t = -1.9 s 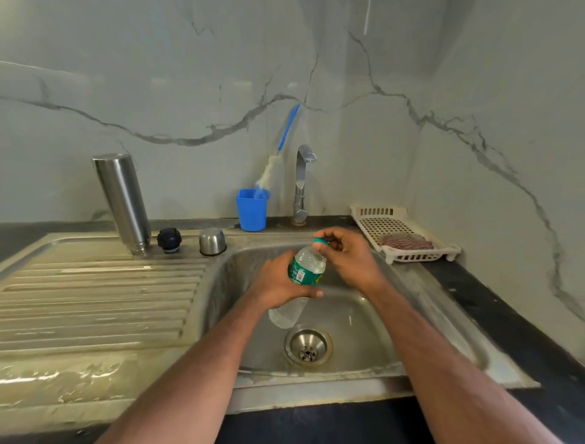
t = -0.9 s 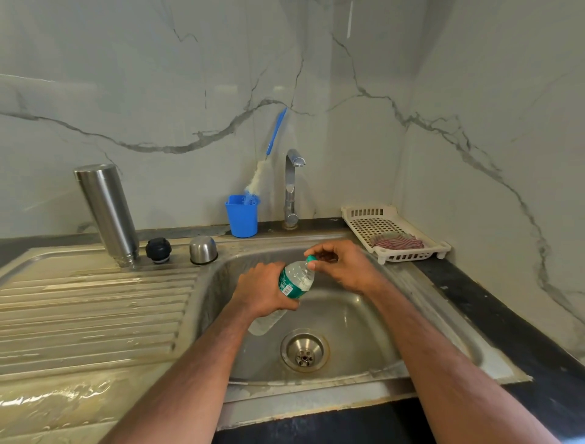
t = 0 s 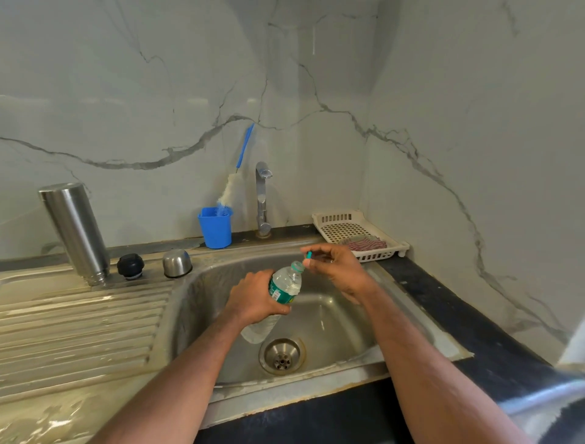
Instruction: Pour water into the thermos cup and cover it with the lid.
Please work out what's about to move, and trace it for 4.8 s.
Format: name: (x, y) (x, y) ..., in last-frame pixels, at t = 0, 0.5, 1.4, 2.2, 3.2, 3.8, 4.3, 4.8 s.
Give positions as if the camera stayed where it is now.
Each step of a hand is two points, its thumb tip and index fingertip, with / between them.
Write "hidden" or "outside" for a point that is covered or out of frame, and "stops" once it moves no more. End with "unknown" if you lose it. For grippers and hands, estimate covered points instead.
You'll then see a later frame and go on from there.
clear plastic water bottle with green label: (273, 302) (338, 290) (222, 268) (200, 273) (241, 268) (314, 254) (309, 246) (310, 242)
teal bottle cap: (309, 255) (407, 282) stops
stainless steel thermos flask: (76, 233) (76, 233) (76, 233) (76, 233) (118, 224) (248, 266) (238, 266) (235, 269)
left hand: (295, 310)/(283, 282) (357, 296)/(345, 273) (220, 261)/(207, 245) (34, 255)/(93, 247) (134, 253)/(140, 204) (274, 273)/(246, 233) (262, 270)/(236, 235) (261, 275)/(235, 237)
right hand: (305, 266)/(302, 253) (406, 283)/(409, 280) (199, 281)/(223, 244) (182, 283)/(200, 245) (221, 280)/(243, 242) (300, 262)/(316, 231) (298, 255)/(304, 222) (302, 254)/(299, 218)

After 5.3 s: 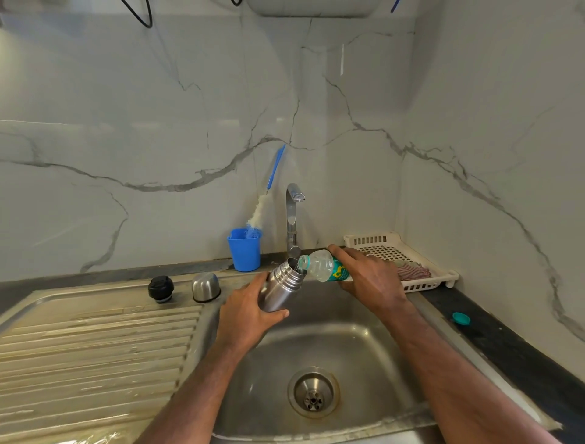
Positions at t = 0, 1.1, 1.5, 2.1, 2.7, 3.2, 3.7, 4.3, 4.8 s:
left hand: (292, 310)/(266, 268) (293, 314)/(268, 268) (293, 316)/(268, 270) (295, 319)/(273, 273) (294, 320)/(274, 275) stops
right hand: (340, 283)/(331, 243) (354, 287)/(337, 248) (355, 287)/(338, 249) (357, 287)/(339, 248) (361, 288)/(340, 247) (361, 288)/(340, 247) (363, 287)/(340, 248) stops

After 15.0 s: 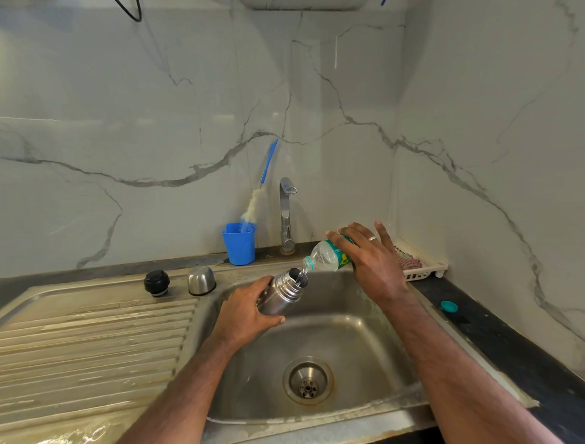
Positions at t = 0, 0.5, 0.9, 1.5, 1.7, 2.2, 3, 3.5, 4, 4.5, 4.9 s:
right hand: (362, 263)/(334, 233) (361, 264)/(333, 233) (360, 266)/(333, 233) (360, 270)/(332, 234) (362, 268)/(331, 234) (363, 268)/(331, 234) (360, 268)/(327, 234) (360, 265)/(326, 234) (360, 261)/(325, 235) (353, 262)/(320, 235) (353, 262)/(320, 235)

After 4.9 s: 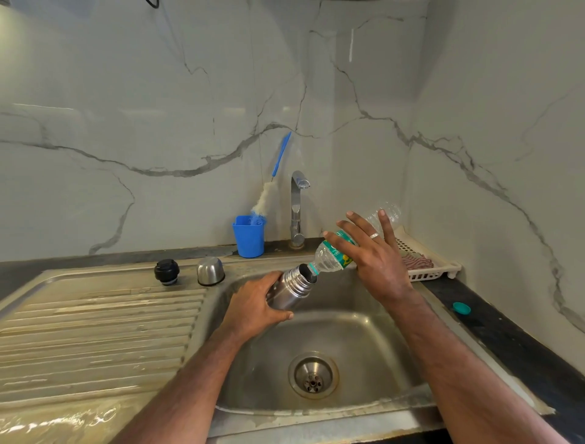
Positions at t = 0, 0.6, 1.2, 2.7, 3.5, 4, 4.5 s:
clear plastic water bottle with green label: (353, 241) (351, 241) (331, 267) (266, 294) (379, 292) (356, 298) (297, 286)
teal bottle cap: (462, 308) (462, 308) (462, 308) (462, 308) (456, 303) (452, 300) hidden
stainless steel thermos flask: (271, 300) (269, 303) (259, 282) (112, 283) (149, 287) stops
left hand: (297, 314)/(284, 270) (296, 314)/(284, 270) (279, 280)/(255, 257) (156, 273)/(95, 247) (388, 330)/(366, 293) (356, 329)/(341, 290) (299, 312)/(287, 282)
right hand: (364, 259)/(332, 230) (361, 268)/(329, 234) (318, 281)/(328, 243) (250, 307)/(269, 269) (396, 293)/(406, 268) (451, 302)/(445, 291) (339, 253)/(347, 258)

